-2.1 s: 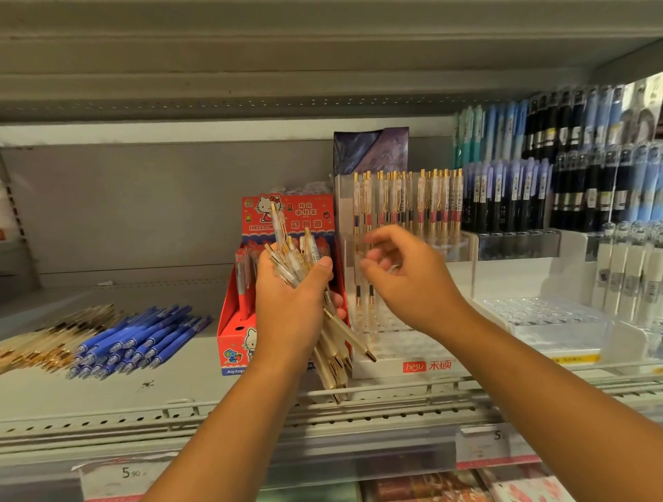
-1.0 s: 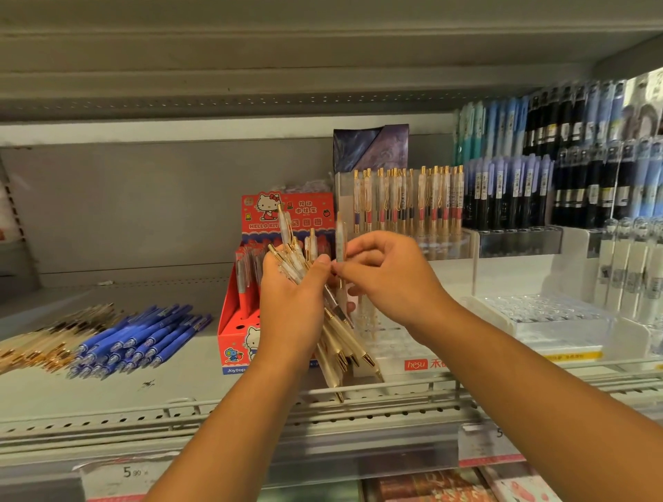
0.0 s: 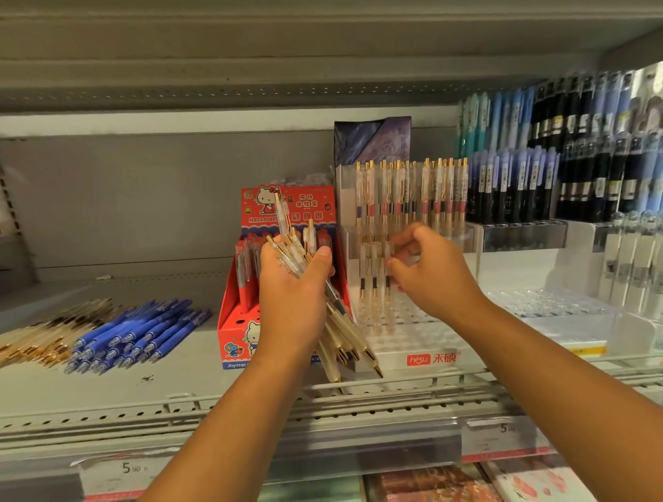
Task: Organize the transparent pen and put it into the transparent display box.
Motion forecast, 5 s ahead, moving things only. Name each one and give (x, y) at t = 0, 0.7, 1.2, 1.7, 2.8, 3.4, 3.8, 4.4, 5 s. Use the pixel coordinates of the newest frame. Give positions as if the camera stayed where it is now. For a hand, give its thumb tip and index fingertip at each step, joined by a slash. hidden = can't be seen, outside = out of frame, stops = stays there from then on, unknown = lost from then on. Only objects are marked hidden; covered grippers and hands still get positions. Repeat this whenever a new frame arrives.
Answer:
transparent gold-tipped pen: hidden (345, 312) (357, 288) (412, 246) (402, 279) hidden hidden (401, 280) (401, 280)
transparent gold-tipped pen: hidden hidden hidden hidden hidden (329, 272) (334, 273) (380, 251) (438, 245)
left hand: (321, 242)/(307, 232) (325, 242)/(308, 227) (322, 241)/(307, 229) (322, 239)/(311, 235) (325, 249)/(315, 234) (330, 251)/(326, 239) (336, 249)/(324, 233) (322, 246)/(313, 226) (326, 248)/(322, 234)
right hand: (386, 257)/(388, 243) (328, 291)/(330, 254) (347, 275)/(350, 249) (408, 220)/(422, 192) (397, 253)/(404, 242) (352, 241)/(348, 226) (336, 247)/(340, 230) (395, 221)/(402, 209) (444, 214)/(458, 200)

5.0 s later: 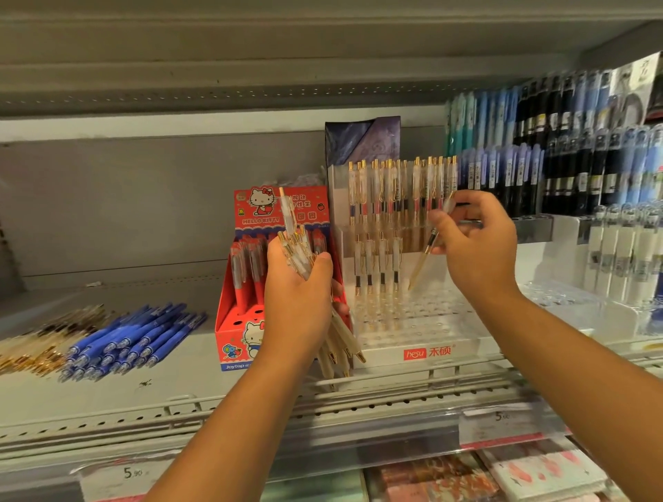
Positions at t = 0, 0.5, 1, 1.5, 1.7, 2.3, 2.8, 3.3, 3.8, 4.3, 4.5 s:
bunch of transparent gold-tipped pens: (315, 295) (316, 295) (318, 295) (325, 292) (333, 292) (333, 287) (339, 290) (350, 295) (359, 293) (366, 293) (364, 292)
transparent gold-tipped pen: (431, 241) (407, 275) (409, 274) hidden hidden hidden (415, 275) stops
transparent gold-tipped pen: hidden hidden hidden hidden hidden (404, 257) (450, 236) (429, 273) stops
left hand: (322, 247)/(318, 233) (325, 247)/(320, 235) (327, 248)/(319, 235) (343, 247)/(331, 228) (354, 248)/(345, 223) (339, 241)/(341, 230) (345, 245)/(347, 245) (361, 245)/(360, 244) (377, 252)/(371, 247) (387, 249)/(381, 239) (383, 247)/(378, 240)
right hand: (435, 211)/(449, 197) (402, 245)/(407, 237) (405, 251)/(413, 237) (387, 258)/(381, 240) (354, 279)/(342, 247) (408, 233)/(408, 205) (451, 212)/(456, 192) (420, 247)/(421, 233) (428, 233)/(432, 216) (385, 271)/(394, 233) (392, 266)/(406, 231)

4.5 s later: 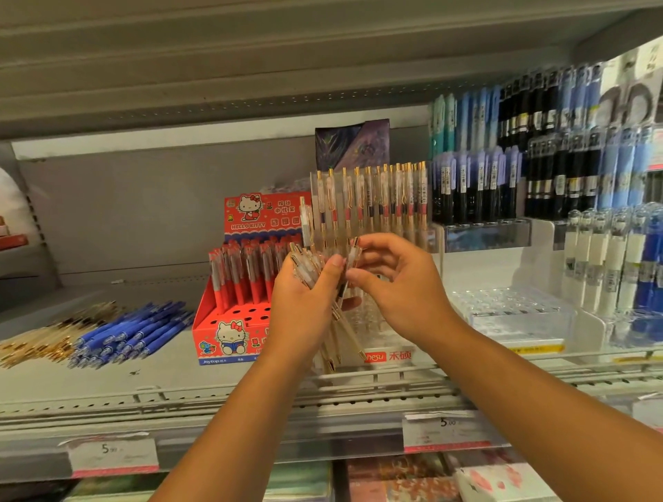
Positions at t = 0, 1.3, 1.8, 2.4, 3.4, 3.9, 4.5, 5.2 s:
transparent gold-tipped pen: (344, 284) (408, 257) (403, 278) hidden (405, 280) stops
transparent gold-tipped pen: hidden hidden hidden hidden (403, 255) (429, 248) (417, 276) (417, 278)
left hand: (336, 255)/(336, 248) (328, 246)/(331, 260) (328, 264)/(330, 267) (343, 258)/(341, 254) (341, 257)/(344, 257) (342, 255)/(340, 261) (338, 258)/(340, 253) (349, 258)/(341, 253)
right hand: (346, 273)/(354, 240) (413, 241)/(412, 214) (403, 257)/(409, 244) (351, 248)/(343, 249) (426, 222)/(416, 213) (449, 216)/(443, 203) (426, 243)/(417, 233) (385, 240)/(379, 233)

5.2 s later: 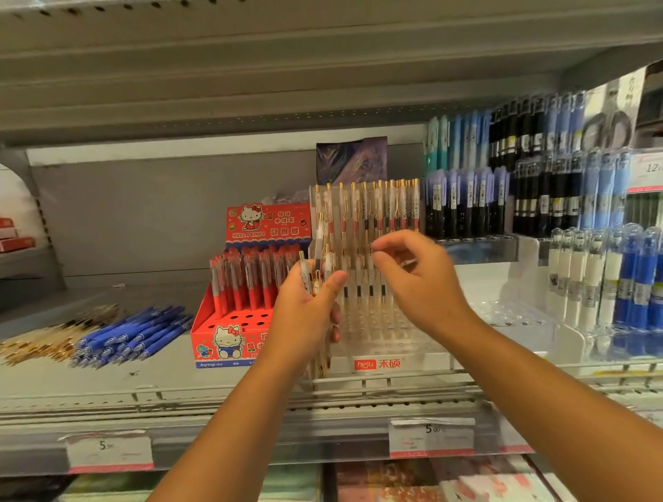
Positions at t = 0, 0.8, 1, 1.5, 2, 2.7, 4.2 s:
bunch of transparent gold-tipped pens: (318, 302) (320, 302) (318, 303) (316, 305) (315, 302) (314, 308) (275, 313)
transparent gold-tipped pen: hidden (384, 266) (429, 256) (427, 270) (420, 288) hidden hidden
transparent gold-tipped pen: hidden (323, 266) (322, 265) (321, 268) (320, 267) (337, 266) (321, 296)
left hand: (342, 268)/(335, 263) (340, 267)/(341, 272) (340, 264)/(338, 272) (342, 269)/(339, 272) (335, 270)/(339, 264) (327, 264)/(333, 267) (280, 275)/(285, 265)
right hand: (377, 252)/(371, 245) (399, 229)/(397, 222) (442, 223)/(445, 213) (435, 241)/(435, 228) (423, 254)/(422, 249) (342, 243)/(341, 241) (315, 280)/(327, 274)

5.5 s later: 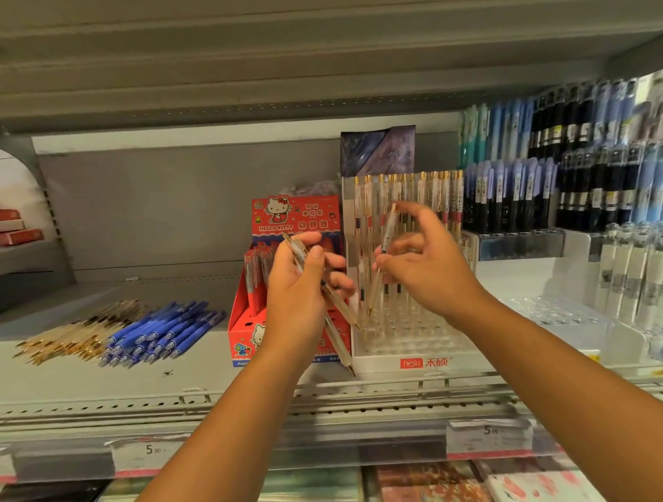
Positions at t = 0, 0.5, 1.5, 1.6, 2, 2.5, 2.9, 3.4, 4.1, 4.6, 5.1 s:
bunch of transparent gold-tipped pens: (320, 295) (329, 302) (340, 312) (342, 313) hidden hidden hidden hidden hidden hidden hidden
transparent gold-tipped pen: (382, 256) (379, 277) hidden hidden hidden (375, 293) (375, 293) hidden hidden hidden hidden
transparent gold-tipped pen: hidden hidden (344, 295) (345, 296) (381, 253) (397, 264) (387, 291) (389, 294) hidden hidden hidden
transparent gold-tipped pen: hidden hidden hidden hidden (334, 328) (337, 319) (351, 313) (357, 310) (420, 252) (404, 279) (402, 293)
left hand: (315, 245)/(323, 235) (321, 258)/(335, 257) (347, 265)/(358, 254) (349, 268)/(361, 256) (325, 259)/(344, 252) (334, 298)/(356, 269) (349, 281)/(356, 243) (349, 281)/(354, 243) (387, 273)/(384, 231) (385, 286)/(381, 239) (385, 286)/(382, 238)
right hand: (375, 256)/(389, 202) (377, 257)/(381, 232) (338, 257)/(339, 271) (339, 260)/(339, 275) (385, 219)/(385, 219) (403, 234)/(406, 223) (387, 265)/(388, 258) (398, 258)/(403, 249) (415, 247)/(430, 199) (398, 276)/(406, 235) (397, 293)/(399, 255)

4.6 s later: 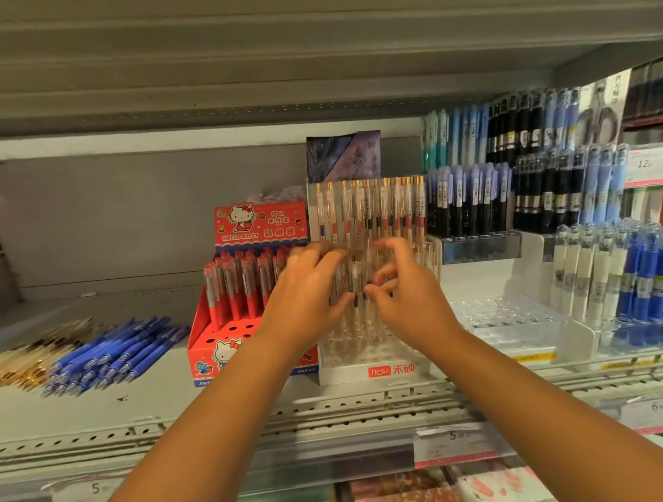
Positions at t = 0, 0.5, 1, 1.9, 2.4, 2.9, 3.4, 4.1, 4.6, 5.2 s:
transparent gold-tipped pen: (369, 287) (368, 300) hidden hidden hidden hidden hidden hidden hidden hidden
second bunch of transparent gold-tipped pens: hidden hidden hidden (34, 360) (34, 360) (36, 360) (34, 360) (33, 352) (19, 288) outside
transparent gold-tipped pen: hidden hidden hidden hidden hidden hidden hidden (67, 325) (50, 278) outside
left hand: (351, 294)/(346, 247) (351, 295)/(346, 245) (323, 307)/(317, 254) outside (42, 336)/(25, 354) (44, 356)/(37, 359) (36, 353)/(16, 366) (27, 353)/(24, 351) (6, 293)/(37, 268) outside
right hand: (364, 283)/(369, 243) (363, 300)/(363, 263) (352, 292)/(350, 257) outside/(2, 324) (41, 337)/(57, 340) (47, 341)/(59, 340) (51, 339)/(53, 334) (67, 310)/(58, 309) (40, 266)/(45, 253) outside

